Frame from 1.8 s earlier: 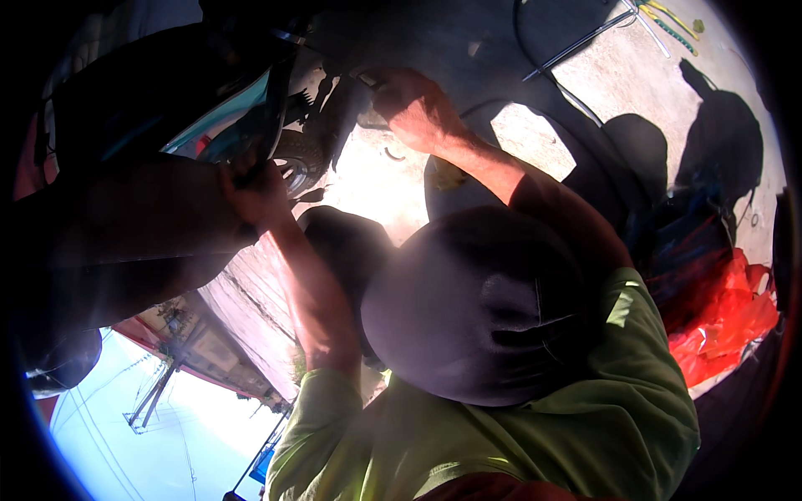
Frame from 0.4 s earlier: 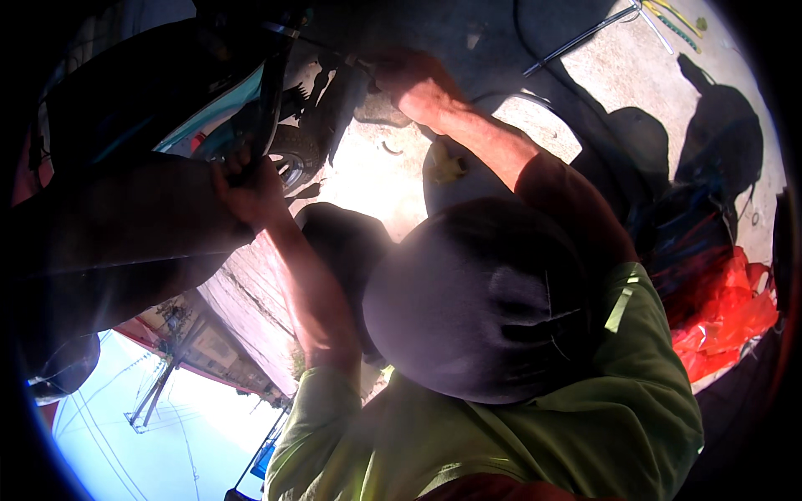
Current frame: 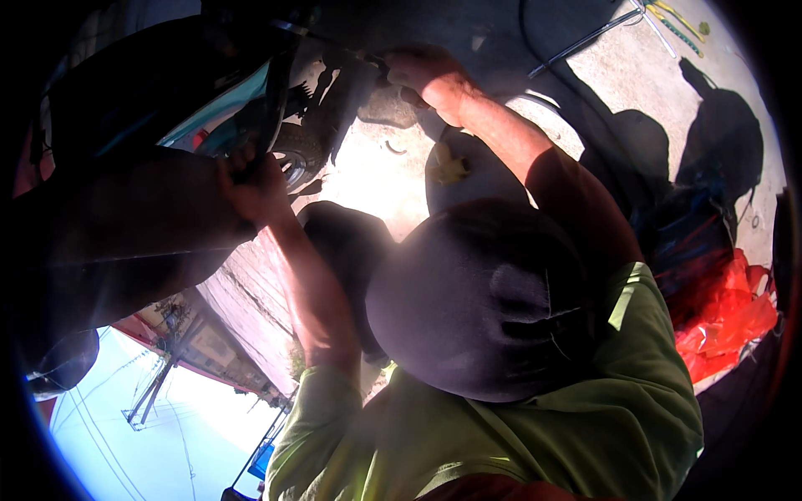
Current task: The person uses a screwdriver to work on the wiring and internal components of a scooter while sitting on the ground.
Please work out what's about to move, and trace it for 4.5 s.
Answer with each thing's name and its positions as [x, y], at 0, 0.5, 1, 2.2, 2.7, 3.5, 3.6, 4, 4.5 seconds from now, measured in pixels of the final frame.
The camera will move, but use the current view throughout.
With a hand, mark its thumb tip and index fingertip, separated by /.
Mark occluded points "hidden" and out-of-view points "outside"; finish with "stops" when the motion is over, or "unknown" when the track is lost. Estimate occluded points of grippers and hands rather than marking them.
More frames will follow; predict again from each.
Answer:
black and cream handled screwdriver: [371, 59] [371, 69] [372, 71] [380, 82] [374, 84] [371, 87] [376, 84] [411, 71] [387, 78]
left hand: [216, 161]/[227, 160] [213, 163]/[224, 154] [215, 182]/[235, 163] [313, 55]/[325, 42] [313, 49]/[317, 40] [297, 57]/[309, 45] [315, 58]/[325, 49] [309, 49]/[281, 26] [303, 45]/[282, 32]
right hand: [391, 61]/[383, 65] [385, 80]/[375, 66] [388, 88]/[380, 68] [398, 95]/[388, 68] [388, 98]/[382, 64] [390, 104]/[387, 70] [398, 104]/[391, 72] [425, 93]/[414, 65] [406, 102]/[394, 76]

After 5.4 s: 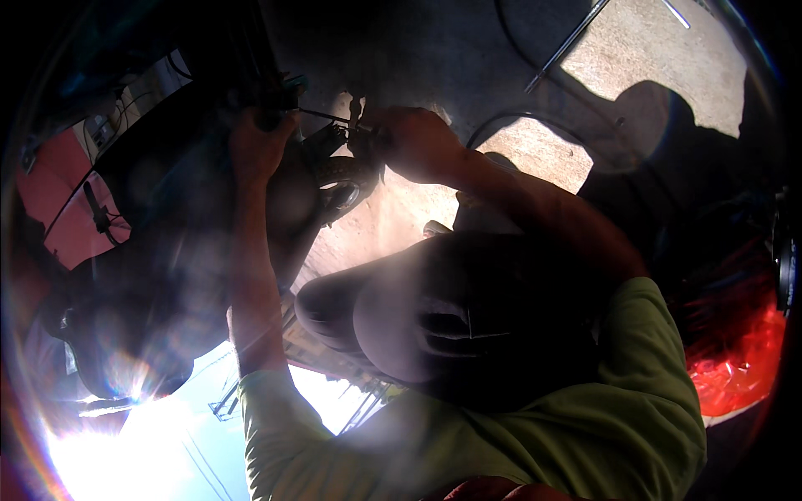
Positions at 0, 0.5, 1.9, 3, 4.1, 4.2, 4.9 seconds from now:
left hand: [295, 115]/[274, 110] [296, 112]/[273, 108] [300, 111]/[272, 97] [321, 124]/[326, 112] [301, 114]/[306, 104] [302, 113]/[305, 104] [306, 106]/[307, 96]

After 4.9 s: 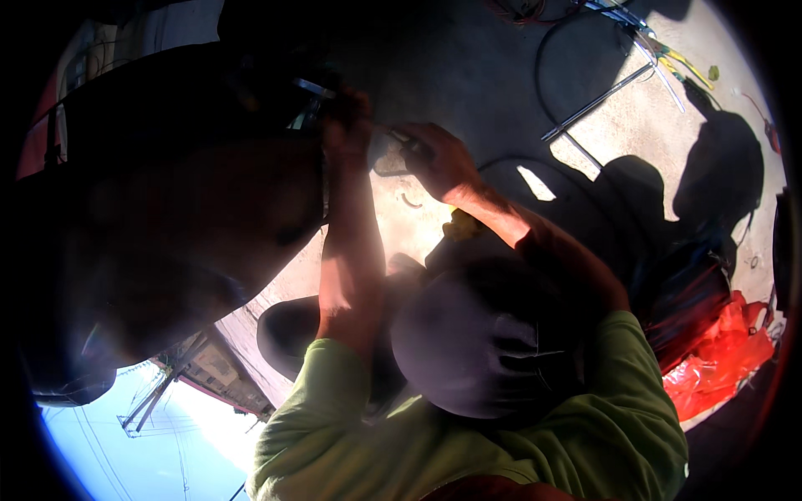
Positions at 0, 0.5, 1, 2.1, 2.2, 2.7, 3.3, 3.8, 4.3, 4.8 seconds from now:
black and cream handled screwdriver: [399, 137] [415, 126] [421, 126] [410, 89] [409, 89] [389, 93] [385, 94] [410, 132] [415, 112] [417, 109]
left hand: [324, 97]/[329, 88] [338, 92]/[342, 78] [380, 81]/[368, 75] [371, 82]/[343, 69] [369, 83]/[343, 70] [343, 78]/[353, 57] [334, 78]/[348, 56] [316, 74]/[332, 53] stops
right hand: [408, 152]/[400, 127] [420, 146]/[415, 119] [434, 137]/[424, 125] [382, 62]/[390, 66] [380, 60]/[387, 67] [351, 54]/[365, 52] [349, 78]/[361, 62] [416, 149]/[409, 117] [406, 148]/[399, 116] [408, 147]/[399, 118]

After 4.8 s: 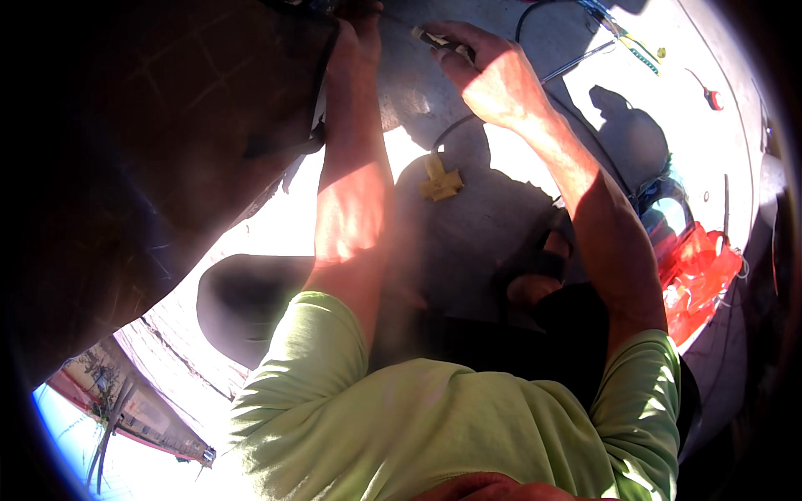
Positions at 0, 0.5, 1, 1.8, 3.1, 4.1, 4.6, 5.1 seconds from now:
right hand: [441, 53]/[431, 28] [441, 55]/[431, 26] [444, 55]/[429, 26] [439, 52]/[427, 27] [447, 41]/[433, 36] [452, 38]/[438, 32] [450, 39]/[438, 20] [452, 28]/[429, 29]

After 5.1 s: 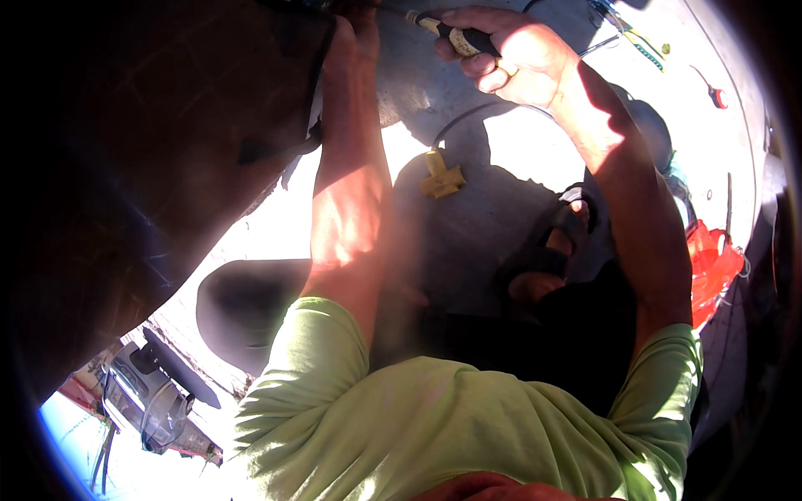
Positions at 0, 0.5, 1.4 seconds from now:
right hand: [451, 22]/[427, 23] [459, 36]/[441, 16] [465, 43]/[450, 25]

